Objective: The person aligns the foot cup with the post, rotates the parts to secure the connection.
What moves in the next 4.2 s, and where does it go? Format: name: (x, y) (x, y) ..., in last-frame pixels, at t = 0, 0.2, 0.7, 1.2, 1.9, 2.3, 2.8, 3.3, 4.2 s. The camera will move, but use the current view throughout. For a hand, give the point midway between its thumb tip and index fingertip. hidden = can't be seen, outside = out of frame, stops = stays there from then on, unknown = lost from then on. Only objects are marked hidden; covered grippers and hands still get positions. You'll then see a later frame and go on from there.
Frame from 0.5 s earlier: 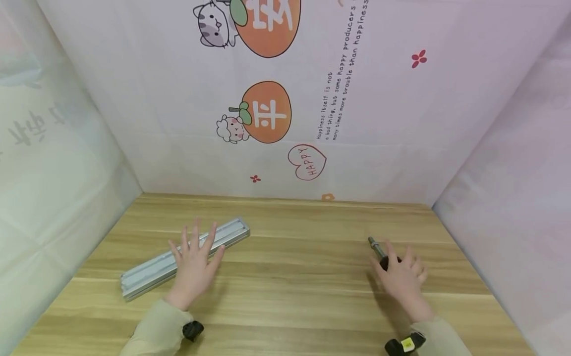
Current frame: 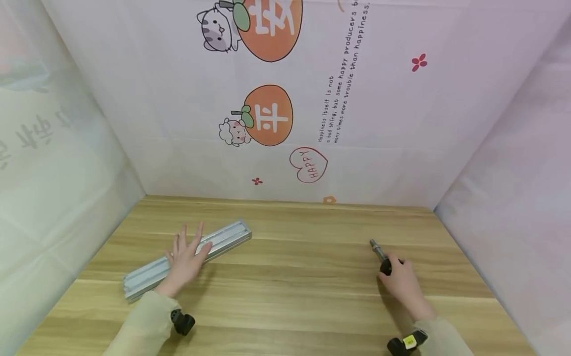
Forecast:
silver aluminum post: (187, 261) (187, 261) (187, 260) (187, 260) (189, 257) (190, 256) (190, 263) (219, 251) (328, 246)
black foot cup with threaded stem: (385, 260) (385, 260) (374, 257) (373, 260) (368, 277) (369, 281) (370, 285) (370, 284) (374, 288)
left hand: (211, 233) (210, 239) (215, 251) (210, 252) (208, 256) (212, 255) (211, 258) (232, 254) (319, 256)
right hand: (389, 265) (388, 266) (384, 253) (393, 252) (385, 263) (384, 266) (383, 269) (384, 270) (390, 274)

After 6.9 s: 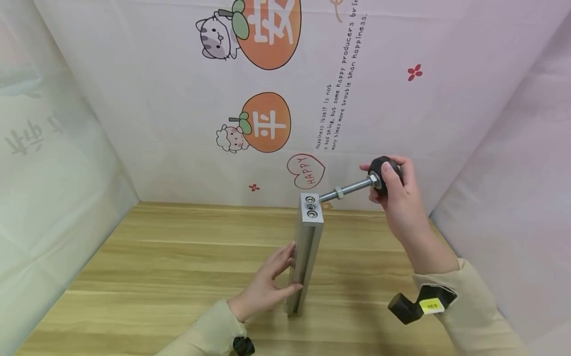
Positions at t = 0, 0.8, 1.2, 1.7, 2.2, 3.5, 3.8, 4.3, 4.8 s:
black foot cup with threaded stem: (368, 182) (355, 164) (350, 162) (345, 161) (343, 161) (321, 169) (321, 170) (319, 169) (323, 167)
right hand: (387, 163) (364, 143) (355, 137) (349, 138) (344, 140) (309, 160) (309, 158) (316, 149) (317, 153)

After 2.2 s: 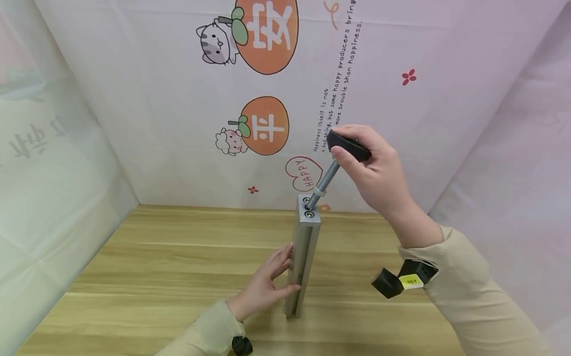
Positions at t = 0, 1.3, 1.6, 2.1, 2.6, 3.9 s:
black foot cup with threaded stem: (338, 162) (316, 170) (317, 170) (314, 170) (319, 168) (320, 171)
right hand: (339, 143) (305, 161) (305, 160) (312, 150) (313, 154) (325, 154)

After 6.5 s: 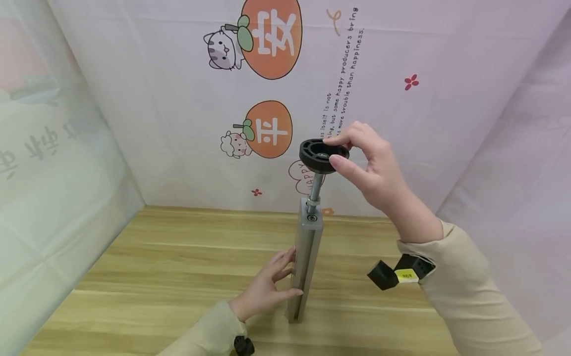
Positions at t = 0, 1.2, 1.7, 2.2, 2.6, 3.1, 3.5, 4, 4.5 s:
right hand: (336, 152) (322, 159) (313, 157) (321, 151) (327, 151) (325, 148) (322, 157) (315, 159) (308, 151)

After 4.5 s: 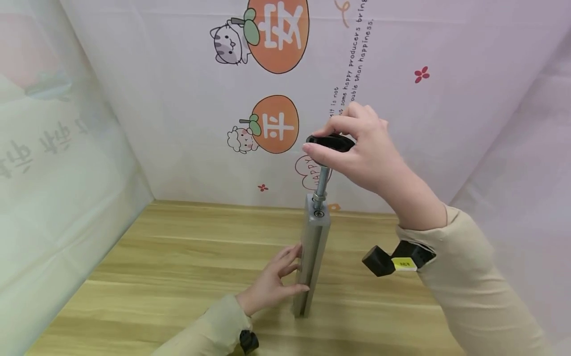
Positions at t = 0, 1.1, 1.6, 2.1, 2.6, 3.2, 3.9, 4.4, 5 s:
right hand: (316, 146) (336, 147) (325, 148) (321, 151) (323, 149) (321, 148) (330, 153) (327, 153) (322, 149)

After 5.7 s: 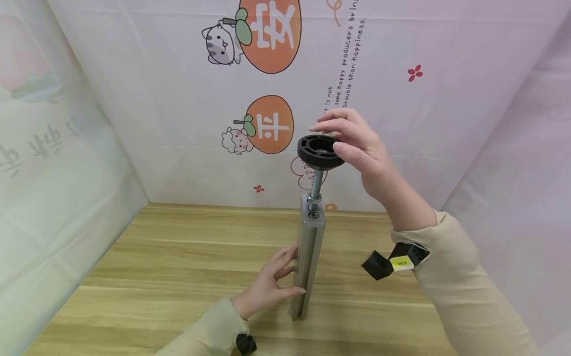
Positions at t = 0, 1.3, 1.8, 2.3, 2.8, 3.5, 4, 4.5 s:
right hand: (327, 141) (313, 151) (307, 152) (302, 149) (312, 135) (327, 144) (328, 147) (311, 159)

